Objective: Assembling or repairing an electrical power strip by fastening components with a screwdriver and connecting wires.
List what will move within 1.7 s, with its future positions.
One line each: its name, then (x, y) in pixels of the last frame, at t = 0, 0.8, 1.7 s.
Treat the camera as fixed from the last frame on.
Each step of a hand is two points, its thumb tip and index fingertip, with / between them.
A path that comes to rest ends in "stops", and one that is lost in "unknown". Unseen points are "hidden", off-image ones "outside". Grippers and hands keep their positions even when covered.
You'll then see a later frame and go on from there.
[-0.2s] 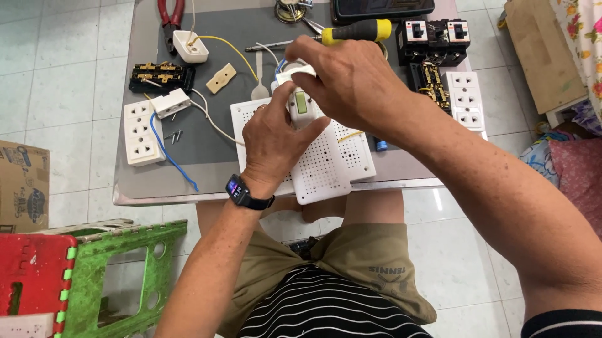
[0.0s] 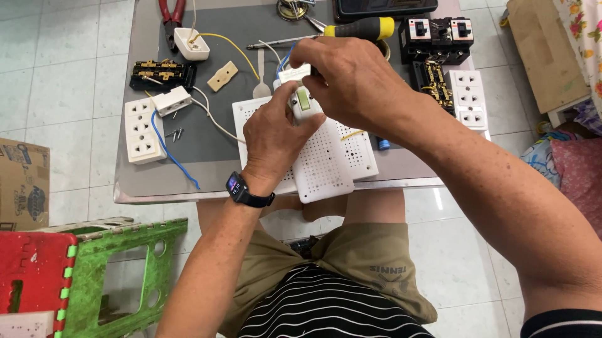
left hand: (322, 116)/(299, 90) (324, 117)/(298, 90) (325, 114)/(298, 115)
right hand: (310, 73)/(298, 63) (304, 79)/(276, 66) (292, 82)/(263, 82)

